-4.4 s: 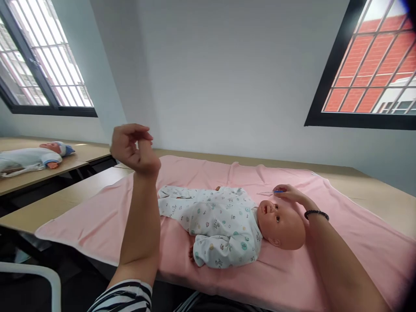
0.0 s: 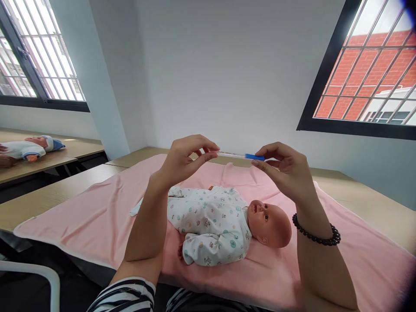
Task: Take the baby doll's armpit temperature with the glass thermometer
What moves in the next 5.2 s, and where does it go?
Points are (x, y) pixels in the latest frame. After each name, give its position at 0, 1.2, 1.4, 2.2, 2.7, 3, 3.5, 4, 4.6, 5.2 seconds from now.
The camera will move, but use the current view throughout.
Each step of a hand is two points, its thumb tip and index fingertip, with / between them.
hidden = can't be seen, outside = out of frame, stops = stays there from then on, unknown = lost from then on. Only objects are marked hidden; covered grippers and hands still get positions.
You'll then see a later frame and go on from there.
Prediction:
glass thermometer with blue end: (239, 155) (229, 187) (233, 174) (240, 158) (243, 158) (243, 161) (247, 163) (250, 163) (247, 164) (242, 156)
left hand: (217, 155)/(218, 154) (210, 193)/(209, 197) (214, 173)/(221, 174) (218, 160)/(219, 158) (195, 176)/(188, 149) (200, 180)/(194, 150) (200, 179)/(194, 151) (197, 180)/(193, 153) (199, 179)/(200, 157) (216, 158)/(222, 157)
right hand: (255, 162)/(258, 157) (243, 187)/(242, 191) (246, 178)/(244, 179) (255, 162)/(256, 160) (257, 160)/(260, 159) (257, 161)/(259, 159) (258, 161)/(258, 158) (259, 159)/(258, 157) (255, 160)/(256, 158) (258, 156)/(261, 151)

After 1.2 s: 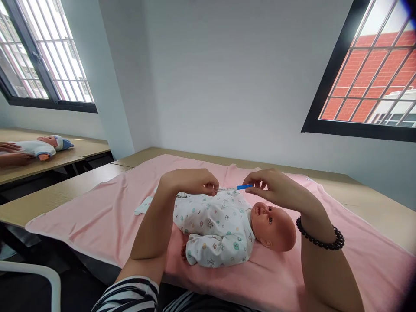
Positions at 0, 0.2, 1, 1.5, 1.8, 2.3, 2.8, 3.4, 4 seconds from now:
glass thermometer with blue end: (233, 188) (237, 176) (245, 159) (248, 159) (247, 162) (252, 165) (255, 164) (252, 166) (247, 157)
left hand: (214, 194)/(213, 198) (219, 174)/(225, 175) (223, 161)/(224, 159) (199, 176)/(192, 149) (204, 181)/(199, 151) (204, 180)/(198, 152) (201, 180)/(197, 153) (203, 180)/(204, 158) (221, 159)/(227, 158)
right hand: (247, 188)/(246, 192) (250, 179)/(249, 181) (260, 163)/(261, 161) (262, 162)/(265, 161) (262, 162)/(264, 161) (263, 162)/(263, 159) (264, 161)/(263, 158) (260, 161)/(261, 160) (263, 158)/(266, 153)

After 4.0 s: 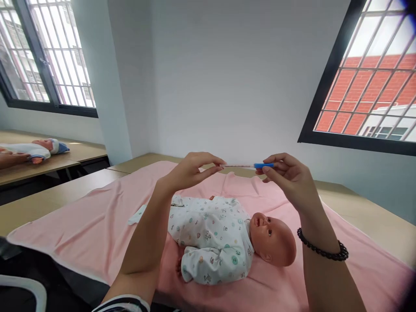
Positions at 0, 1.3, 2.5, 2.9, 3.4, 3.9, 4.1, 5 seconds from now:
glass thermometer with blue end: (247, 166) (262, 169) (277, 177) (280, 181) (271, 175) (350, 174) (280, 178) (267, 178)
left hand: (222, 167)/(227, 166) (216, 161)/(215, 163) (195, 140)/(195, 156) (197, 141)/(195, 157) (198, 142)/(196, 159) (200, 143)/(198, 159) (201, 143)/(198, 159) (205, 144)/(203, 159)
right hand: (263, 167)/(266, 162) (272, 172)/(267, 174) (293, 174)/(289, 179) (288, 179)/(290, 184) (282, 178)/(281, 182) (322, 176)/(309, 176) (294, 178)/(287, 181) (275, 180)/(273, 179)

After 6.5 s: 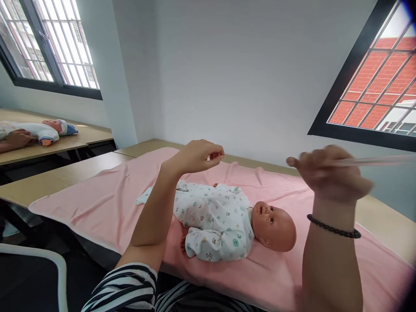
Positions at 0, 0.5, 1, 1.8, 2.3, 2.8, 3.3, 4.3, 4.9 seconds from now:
glass thermometer with blue end: (367, 161) (256, 158) (256, 150) (253, 154) (252, 152) (252, 151) (250, 154) (244, 178) (249, 159)
left hand: (219, 160)/(220, 165) (237, 160)/(241, 156) (234, 152)/(233, 147) (231, 150)/(232, 141) (233, 152)/(228, 139) (233, 153)/(229, 143) (231, 150)/(227, 148) (249, 170)/(252, 167) (242, 162)/(244, 160)
right hand: (317, 166)/(309, 166) (261, 162)/(259, 158) (272, 159)/(275, 152) (278, 151)/(272, 168) (273, 154)/(271, 159) (270, 158)/(271, 154) (271, 157)/(270, 163) (244, 177)/(245, 177) (266, 160)/(268, 159)

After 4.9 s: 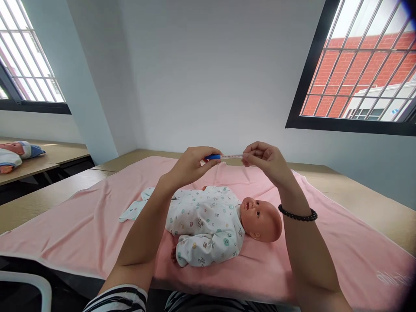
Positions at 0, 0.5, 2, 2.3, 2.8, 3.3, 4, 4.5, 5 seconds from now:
glass thermometer with blue end: (228, 157) (240, 148) (241, 159) (242, 160) (241, 161) (248, 166) (247, 152) (251, 158) (270, 136)
left hand: (221, 161)/(223, 159) (217, 159)/(219, 147) (200, 144)/(200, 145) (200, 144)/(200, 145) (200, 144)/(200, 146) (200, 144)/(200, 146) (203, 149)/(204, 152) (207, 153)/(207, 157) (206, 152)/(205, 155)
right hand: (242, 156)/(245, 155) (260, 149)/(262, 148) (255, 155)/(258, 156) (254, 155)/(257, 155) (253, 158)/(258, 159) (256, 157)/(258, 157) (259, 151)/(259, 151) (256, 153)/(256, 153) (270, 145)/(271, 146)

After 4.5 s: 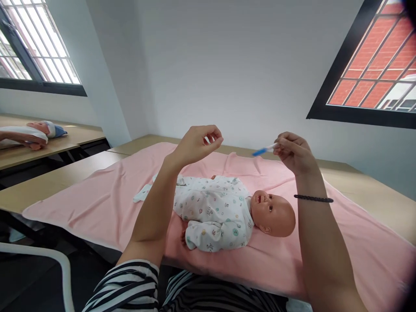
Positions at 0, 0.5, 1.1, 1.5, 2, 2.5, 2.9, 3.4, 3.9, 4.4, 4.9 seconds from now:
glass thermometer with blue end: (267, 149) (295, 125) (274, 134) (300, 123) (287, 122) (259, 135) (252, 139) (248, 138) (246, 141) (259, 182) (259, 182)
left hand: (221, 141)/(221, 145) (221, 140)/(219, 143) (220, 139)/(219, 144) (221, 140)/(219, 144) (220, 140)/(218, 144) (221, 140)/(219, 142) (229, 138)/(230, 128) (230, 136)/(228, 136) (231, 140)/(228, 136) (244, 199)/(242, 201) (241, 199)/(239, 198)
right hand: (276, 144)/(275, 143) (294, 135)/(294, 137) (291, 134)/(293, 136) (295, 132)/(298, 135) (289, 131)/(290, 136) (283, 138)/(286, 140) (274, 139)/(276, 139) (271, 135)/(269, 141) (265, 142)/(265, 140) (267, 186)/(272, 186) (249, 184)/(248, 186)

